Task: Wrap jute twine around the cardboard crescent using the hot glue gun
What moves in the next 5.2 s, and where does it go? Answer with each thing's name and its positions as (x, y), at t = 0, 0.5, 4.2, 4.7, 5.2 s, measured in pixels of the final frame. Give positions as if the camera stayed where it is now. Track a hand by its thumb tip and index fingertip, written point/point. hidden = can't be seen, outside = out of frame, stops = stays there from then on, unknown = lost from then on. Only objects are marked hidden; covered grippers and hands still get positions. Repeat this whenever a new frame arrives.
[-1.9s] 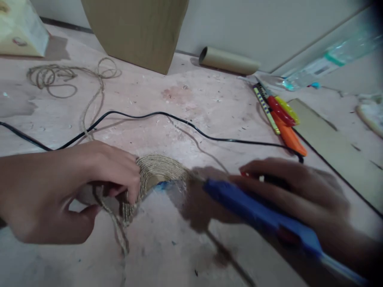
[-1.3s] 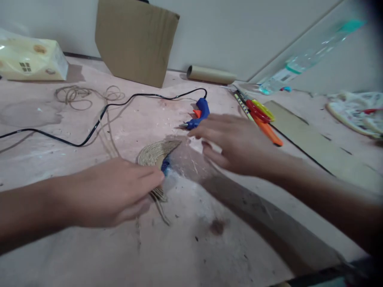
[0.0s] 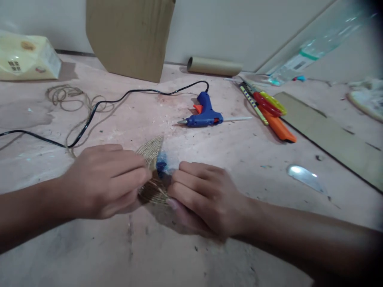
twine-covered cardboard crescent: (147, 171) (151, 171) (149, 175) (146, 177) (145, 179)
long strand of jute twine: (81, 113) (87, 105) (92, 108) (92, 107) (90, 107)
left hand: (140, 177)/(144, 184) (166, 167)/(148, 181) (145, 160)/(147, 173) (144, 166)/(133, 174) (140, 177)/(144, 174)
right hand: (169, 194)/(171, 200) (165, 174)/(172, 184) (162, 179)/(168, 191) (163, 183)/(169, 200) (174, 185)/(164, 183)

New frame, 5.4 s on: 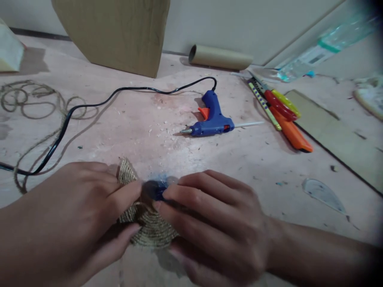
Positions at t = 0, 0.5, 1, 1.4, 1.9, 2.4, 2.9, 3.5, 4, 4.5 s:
twine-covered cardboard crescent: (139, 217) (138, 217) (138, 216) (137, 216) (134, 216) (132, 222) stops
left hand: (129, 212)/(127, 218) (138, 194)/(119, 207) (141, 190)/(121, 200) (140, 185)/(121, 196) (143, 183)/(138, 182) (142, 186)/(120, 201) (140, 184)/(127, 192) (141, 185)/(137, 186) (141, 185)/(138, 185) (128, 190)/(123, 199)
right hand: (169, 238)/(159, 212) (161, 232)/(168, 229) (159, 235)/(159, 222) (158, 247)/(158, 220) (158, 249)/(154, 221) (162, 252)/(151, 220) (163, 251)/(148, 226) (163, 249)/(144, 220) (164, 251)/(141, 217) (162, 251)/(142, 214)

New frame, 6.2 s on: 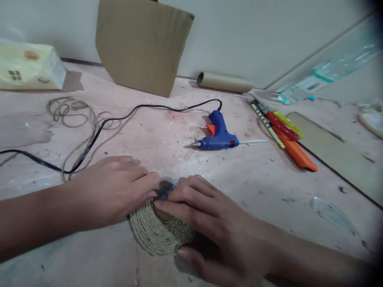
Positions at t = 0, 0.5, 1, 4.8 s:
twine-covered cardboard crescent: (147, 223) (147, 223) (147, 224) (145, 209)
red and yellow scissors: (281, 124) (281, 124) (281, 124) (258, 279)
long strand of jute twine: (85, 129) (87, 126) (87, 126) (98, 148)
left hand: (160, 186)/(143, 196) (159, 184)/(143, 196) (162, 186)/(143, 196) (173, 241)/(159, 216)
right hand: (177, 248)/(155, 210) (177, 249)/(155, 211) (179, 249)/(157, 212) (223, 264)/(241, 246)

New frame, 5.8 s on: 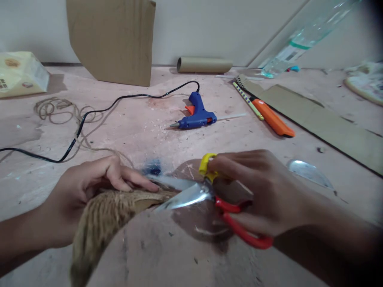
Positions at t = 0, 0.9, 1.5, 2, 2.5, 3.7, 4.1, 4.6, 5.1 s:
blue hot glue gun: (199, 117) (199, 117) (200, 120) (215, 98) (187, 102) (194, 202) (191, 203) (191, 202) (191, 198)
twine-covered cardboard crescent: (111, 215) (146, 195) (138, 185) (136, 182) (141, 184) stops
red and yellow scissors: (211, 194) (234, 117) (241, 94) stops
long strand of jute twine: (75, 124) (62, 120) (64, 122) (62, 118) (66, 118) (70, 121) stops
left hand: (139, 212)/(119, 200) (141, 191)/(126, 205) (138, 206)/(126, 207) (139, 183)/(120, 198) (136, 186)/(126, 198) (131, 189)/(126, 196) stops
right hand: (207, 197)/(206, 183) (221, 95)/(207, 90) (212, 117)/(186, 120) (202, 116)/(204, 117) (187, 114)/(196, 117) (180, 189)/(184, 194) (176, 190)/(181, 195) (177, 189)/(183, 194) (176, 183)/(184, 191)

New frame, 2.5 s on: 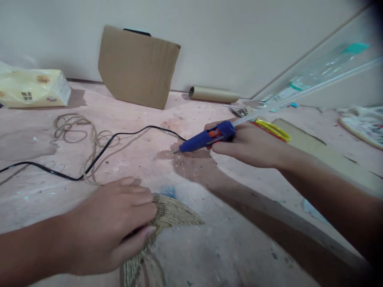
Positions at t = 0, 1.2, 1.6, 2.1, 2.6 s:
blue hot glue gun: (209, 137) (224, 255) (220, 256) (220, 255) (220, 248)
long strand of jute twine: (87, 139) (91, 143) stops
left hand: (149, 219)/(139, 234) (144, 222)/(140, 231) stops
right hand: (204, 145)/(211, 147) (201, 230)/(203, 235) (196, 231)/(200, 235) (198, 230)/(201, 234) (194, 221)/(202, 231)

